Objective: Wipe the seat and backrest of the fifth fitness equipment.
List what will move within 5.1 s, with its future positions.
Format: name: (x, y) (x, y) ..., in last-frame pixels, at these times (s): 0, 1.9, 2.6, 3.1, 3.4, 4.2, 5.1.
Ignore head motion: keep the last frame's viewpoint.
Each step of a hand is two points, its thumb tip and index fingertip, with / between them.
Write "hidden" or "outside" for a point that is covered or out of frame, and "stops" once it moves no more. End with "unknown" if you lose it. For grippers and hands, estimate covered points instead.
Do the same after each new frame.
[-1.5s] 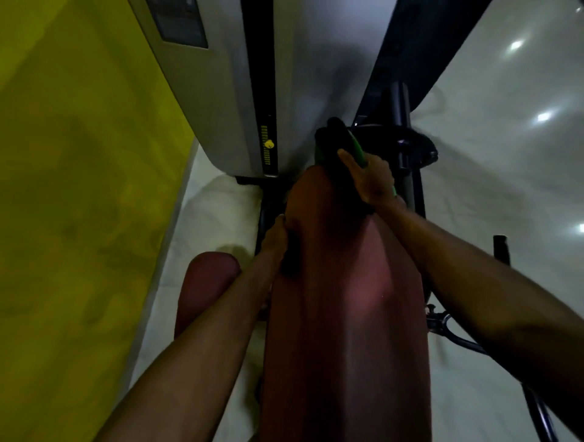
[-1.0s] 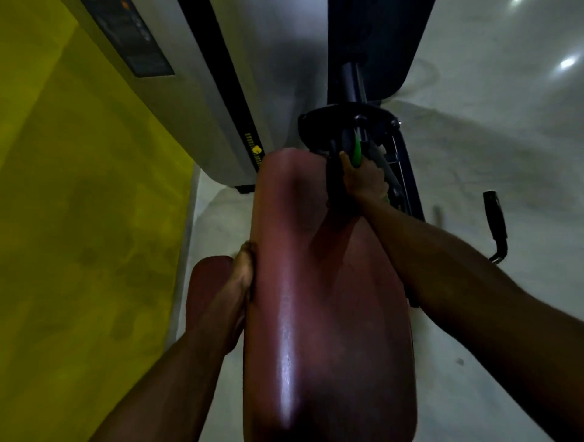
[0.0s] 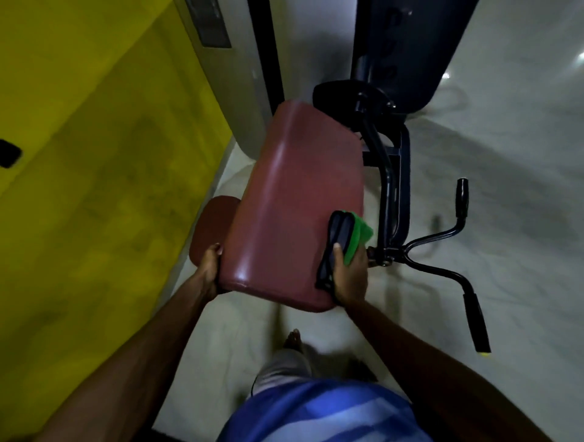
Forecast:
green and black cleaning cloth: (345, 239) (222, 253) (296, 192) (239, 256) (227, 223) (152, 159) (172, 136)
left hand: (219, 246)/(240, 252) (204, 299)/(235, 277) (225, 283)/(247, 261) (221, 258)/(230, 271) (209, 204)/(214, 220) (157, 134)/(150, 128) (156, 125)/(155, 125)
right hand: (338, 243)/(353, 240) (203, 276)/(210, 260) (290, 198)/(304, 174) (253, 257)/(254, 241) (224, 194)/(218, 213) (172, 105)/(188, 98) (173, 100)/(181, 112)

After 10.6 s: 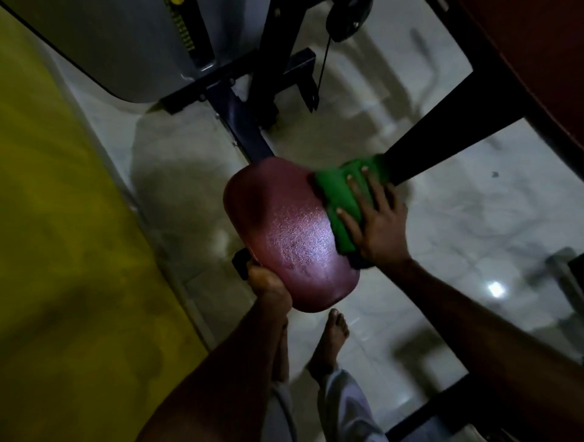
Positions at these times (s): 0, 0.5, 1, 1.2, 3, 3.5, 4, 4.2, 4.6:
green and black cleaning cloth: hidden hidden (328, 270) (295, 272) (301, 180) (323, 205) (362, 194) (353, 254) (286, 265)

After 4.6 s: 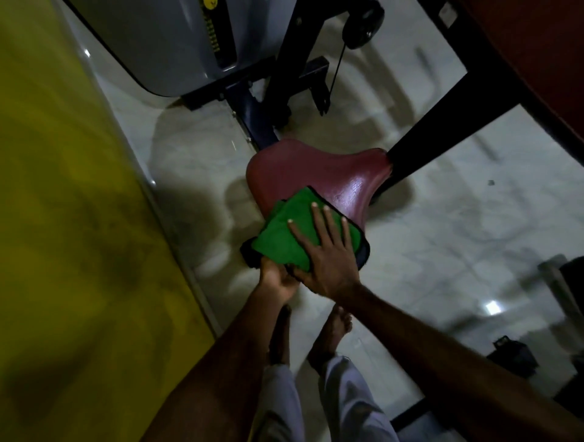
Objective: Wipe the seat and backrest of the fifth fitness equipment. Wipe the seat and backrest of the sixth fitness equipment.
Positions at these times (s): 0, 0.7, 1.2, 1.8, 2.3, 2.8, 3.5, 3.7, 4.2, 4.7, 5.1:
green and black cleaning cloth: (303, 230) (269, 142) (337, 236) (352, 205) hidden hidden hidden hidden hidden outside outside
left hand: (279, 239)/(295, 233) (270, 235)/(293, 236) (270, 240)/(296, 247) (341, 159)/(351, 178) unknown
right hand: (287, 264)/(295, 220) (254, 146)/(280, 131) (307, 248)/(360, 228) (358, 166)/(327, 183) unknown

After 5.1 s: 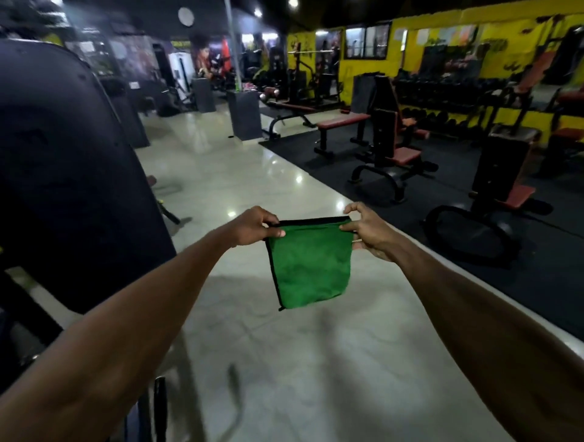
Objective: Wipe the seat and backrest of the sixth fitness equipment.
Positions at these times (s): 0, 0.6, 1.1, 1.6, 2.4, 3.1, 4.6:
green and black cleaning cloth: (310, 260) (277, 195) (257, 159) (225, 141) (181, 140) (159, 149) (135, 184)
left hand: (282, 236)/(278, 238) (255, 158)/(246, 152) (239, 154)/(233, 143) (211, 135)/(208, 133) (178, 131)/(174, 133) (152, 150)/(154, 150) (149, 185)/(151, 188)
right hand: (342, 228)/(342, 216) (293, 168)/(298, 159) (259, 137)/(261, 132) (232, 133)/(231, 134) (181, 130)/(183, 136) (154, 145)/(153, 146) (138, 185)/(134, 190)

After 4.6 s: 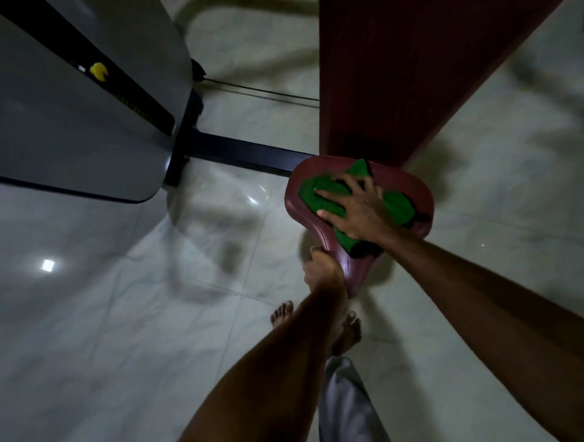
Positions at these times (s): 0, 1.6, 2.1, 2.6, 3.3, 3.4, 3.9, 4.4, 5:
green and black cleaning cloth: (356, 206) (395, 190) (362, 187) (337, 199) (406, 204) (421, 196) (381, 254) (341, 256) (305, 207)
left hand: (315, 252)/(322, 256) (312, 254)/(319, 261) (315, 254)/(320, 260) (315, 254)/(323, 258) (322, 249)/(327, 257) (322, 251)/(330, 256) (325, 257)/(344, 251) (304, 259)/(326, 258) (295, 263)/(327, 258)
right hand: (320, 210)/(319, 190) (361, 182)/(371, 174) (323, 186)/(328, 168) (312, 219)/(310, 199) (387, 210)/(398, 189) (412, 188)/(429, 180) (403, 234)/(395, 245) (316, 280)/(316, 267) (289, 239)/(277, 220)

